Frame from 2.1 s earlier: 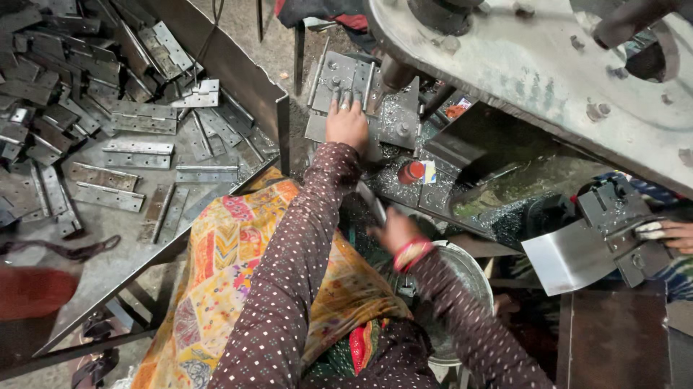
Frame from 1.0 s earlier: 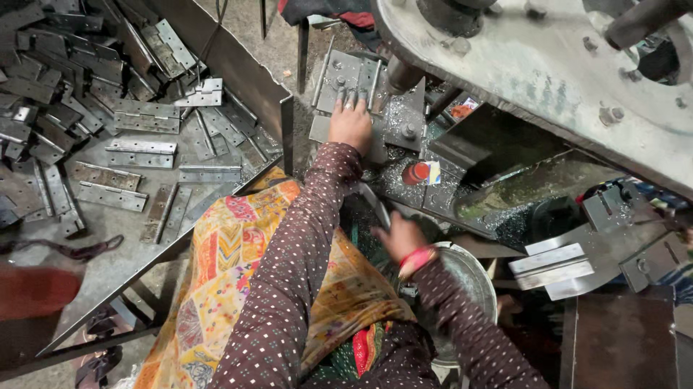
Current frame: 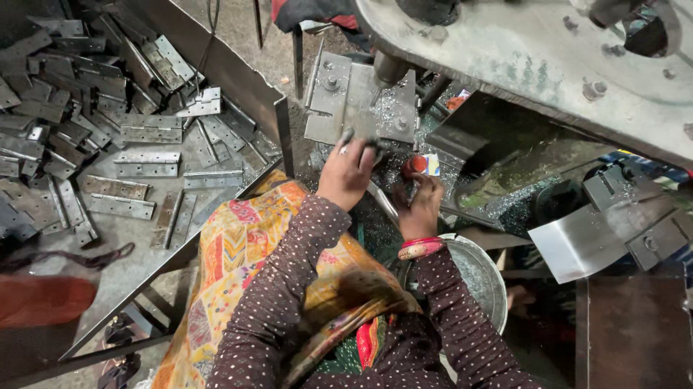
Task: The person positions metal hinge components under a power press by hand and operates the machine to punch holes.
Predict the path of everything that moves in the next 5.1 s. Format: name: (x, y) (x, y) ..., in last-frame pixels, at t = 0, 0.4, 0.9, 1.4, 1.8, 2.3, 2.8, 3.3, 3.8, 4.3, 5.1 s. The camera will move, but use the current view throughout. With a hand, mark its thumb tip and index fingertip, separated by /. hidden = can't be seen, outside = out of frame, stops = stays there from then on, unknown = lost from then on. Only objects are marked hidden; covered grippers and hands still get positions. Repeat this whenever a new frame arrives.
metal lever handle: (382, 200) (380, 198) (377, 194) (377, 197) (374, 212) (373, 214) (370, 213) (371, 201) (378, 203) (382, 208) (388, 203)
steel hinge with rusty patch: (363, 135) (344, 122) (357, 116) (356, 112) (353, 105) (355, 99) (352, 87) (355, 84) (355, 84) (364, 81) (364, 81)
rusty brown steel hinge: (173, 219) (173, 219) (173, 219) (173, 219) (173, 219) (173, 219) (173, 219) (173, 219) (173, 219) (173, 219) (189, 203)
left hand: (371, 151)/(369, 142) (361, 138)/(359, 124) (359, 146)/(356, 125) (358, 141)/(353, 123) (362, 135)/(349, 120) (358, 137)/(352, 127) (359, 127)/(355, 124) (357, 119)/(354, 112) (357, 119)/(355, 118) (242, 168)/(241, 167) (184, 222)/(167, 216)
right hand: (396, 187)/(416, 174) (391, 188)/(411, 177) (381, 205)/(400, 190) (376, 224)/(394, 208) (369, 232)/(387, 217) (368, 235)/(383, 225) (368, 233)/(387, 220) (369, 228)/(389, 216) (371, 223)/(392, 209) (373, 225)/(395, 219) (377, 217)/(393, 209)

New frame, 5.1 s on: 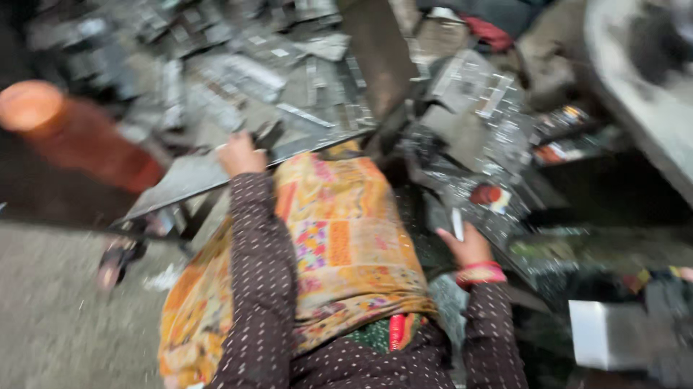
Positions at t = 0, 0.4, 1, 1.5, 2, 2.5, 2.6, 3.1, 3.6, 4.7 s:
metal lever handle: (456, 223) (447, 222) (450, 216) (436, 227) (450, 223) (448, 219) (445, 221) (448, 222) (446, 216) (454, 217)
steel hinge with rusty patch: (493, 95) (493, 95) (493, 95) (505, 88) (513, 88) hidden hidden hidden hidden hidden
rusty brown steel hinge: (264, 136) (388, 104) (470, 138) (478, 131) (477, 127) (479, 126) (483, 122) (486, 116) stops
left hand: (258, 152)/(246, 140) (381, 123)/(377, 103) (467, 169)/(469, 150) (471, 161)/(473, 148) (474, 153)/(472, 136) (472, 156)/(469, 141) (472, 155)/(471, 141) (476, 146)/(473, 140) (472, 145)/(469, 137) (469, 150)/(470, 142)
right hand: (441, 230)/(457, 230) (432, 235)/(454, 236) (438, 235)/(460, 233) (425, 243)/(443, 243) (439, 238)/(456, 233) (434, 238)/(458, 236) (430, 243)/(454, 239) (435, 241)/(457, 237) (432, 237)/(456, 235) (447, 226)/(468, 221)

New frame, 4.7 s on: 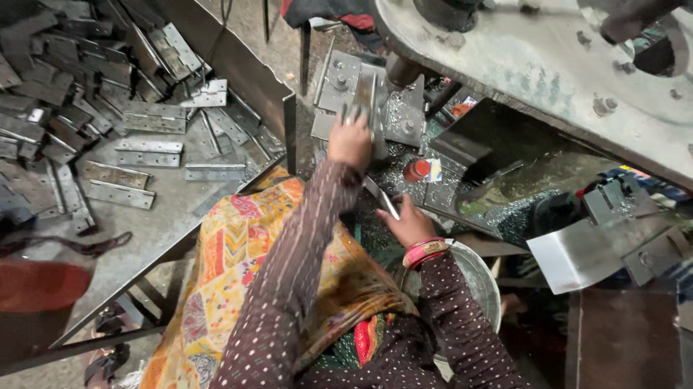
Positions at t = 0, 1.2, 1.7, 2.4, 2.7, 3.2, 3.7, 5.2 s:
metal lever handle: (384, 201) (383, 200) (375, 218) (383, 201) (375, 220) (379, 218) (388, 209) (384, 206)
rusty brown steel hinge: (367, 99) (359, 134) (365, 121) (367, 106) (368, 94) (372, 83) stops
shiny steel hinge: (148, 152) (148, 152) (148, 152) (148, 152) (148, 152) (148, 152) (148, 152) (163, 152)
left hand: (368, 137)/(367, 130) (370, 158)/(358, 136) (366, 153)/(364, 139) (366, 137)/(362, 127) (369, 129)/(366, 117) (371, 116)/(368, 110) (278, 158)/(277, 142) (169, 159)/(174, 144)
right hand: (380, 213)/(399, 199) (378, 232)/(403, 212) (372, 241)/(389, 230) (377, 227)/(398, 213) (368, 238)/(386, 231) (372, 237)/(392, 227) (376, 222)/(397, 220) (374, 222)/(389, 210)

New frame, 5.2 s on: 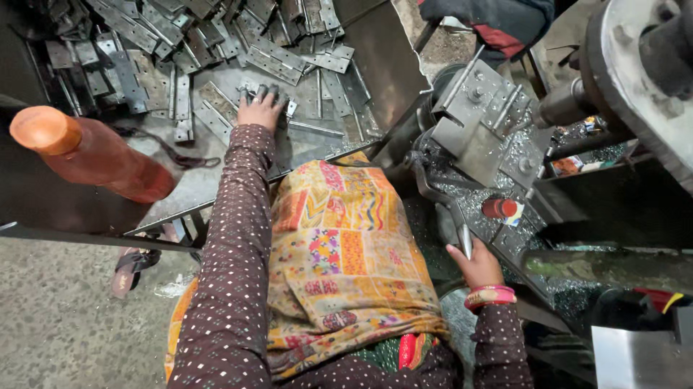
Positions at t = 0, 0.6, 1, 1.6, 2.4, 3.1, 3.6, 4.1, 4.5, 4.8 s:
metal lever handle: (463, 236) (458, 247) (470, 249) (463, 239) (461, 234) (450, 238) (450, 241) (445, 245) (445, 246) (458, 236)
rusty brown steel hinge: (504, 108) (504, 108) (504, 108) (504, 108) (504, 108) (504, 108) (518, 105) hidden hidden hidden
shiny steel hinge: (269, 99) (258, 112) (273, 109) (291, 113) (491, 163) (493, 153) (496, 149) (500, 137) (511, 120) (509, 121)
left hand: (273, 110)/(283, 96) (252, 117)/(263, 113) (276, 109)/(283, 107) (279, 118)/(285, 98) (475, 194)/(481, 170) (479, 177)/(484, 156) (478, 179)/(480, 161) (483, 171)/(484, 153) (492, 160)/(491, 148) (488, 161)/(487, 149)
right hand: (450, 248)/(465, 241) (443, 258)/(462, 260) (454, 259)/(471, 264) (448, 253)/(469, 254) (444, 254)/(469, 253) (437, 263)/(459, 261) (437, 264)/(462, 258) (435, 264)/(452, 264) (436, 264)/(453, 265) (444, 257)/(465, 256)

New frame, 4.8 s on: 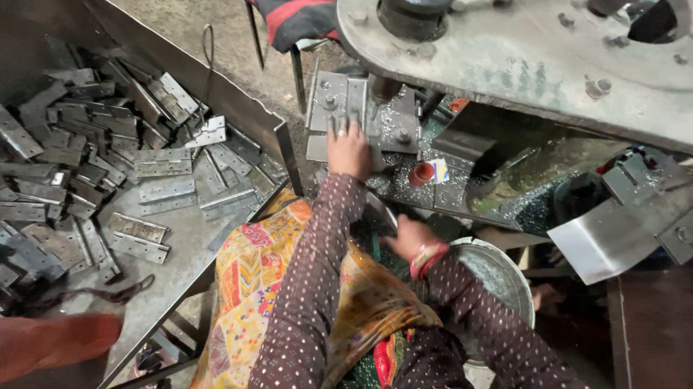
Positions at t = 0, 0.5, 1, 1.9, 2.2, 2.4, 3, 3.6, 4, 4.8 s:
metal lever handle: (387, 216) (385, 222) (388, 221) (389, 220) (388, 232) (391, 219) (388, 211) (389, 211) (387, 229) (395, 211)
shiny steel hinge: (358, 104) (356, 103) (372, 172) (361, 144) (363, 137) (361, 134) (356, 114) (355, 100) (359, 93) (359, 93)
left hand: (362, 144)/(358, 135) (359, 140)/(358, 132) (374, 194)/(373, 185) (372, 166)/(360, 147) (364, 166)/(361, 150) (365, 163)/(359, 144) (362, 147)/(358, 138) (358, 134)/(355, 126) (343, 147)/(343, 141) (217, 215)/(204, 192)
right hand: (384, 241)/(403, 229) (383, 247)/(403, 238) (386, 240)/(403, 231) (386, 240)/(404, 231) (384, 255)/(397, 247) (387, 241)/(406, 230) (386, 235)/(404, 221) (386, 235)/(408, 224) (380, 250)/(400, 237) (387, 228)/(406, 220)

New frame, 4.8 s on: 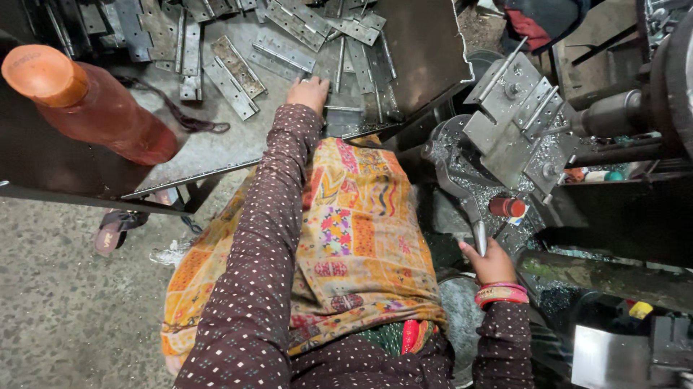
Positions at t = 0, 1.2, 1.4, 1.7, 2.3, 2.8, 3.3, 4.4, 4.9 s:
metal lever handle: (479, 234) (470, 236) (472, 232) (458, 238) (444, 241) (450, 239) (470, 231) (474, 235) (474, 236)
shiny steel hinge: (538, 109) (538, 109) (543, 114) (556, 109) (565, 121) hidden hidden hidden hidden
blue-grey steel hinge: (336, 115) (516, 173) (525, 162) (524, 154) (518, 160) (524, 135) (530, 128) (530, 141) (550, 192)
left hand: (319, 118)/(324, 89) (498, 204)/(502, 182) (515, 191)/(515, 170) (509, 181)/(508, 171) (502, 185)/(504, 173) (515, 160)/(515, 144) (514, 157)/(512, 150) (508, 178)/(506, 167) (546, 200)/(554, 197)
right hand: (463, 244)/(479, 248) (453, 251)/(473, 252) (457, 248)/(476, 253) (445, 251)/(461, 256) (436, 255)/(452, 255) (437, 253)/(458, 252) (453, 248)/(473, 246) (460, 248)/(478, 249) (459, 249)/(474, 251)

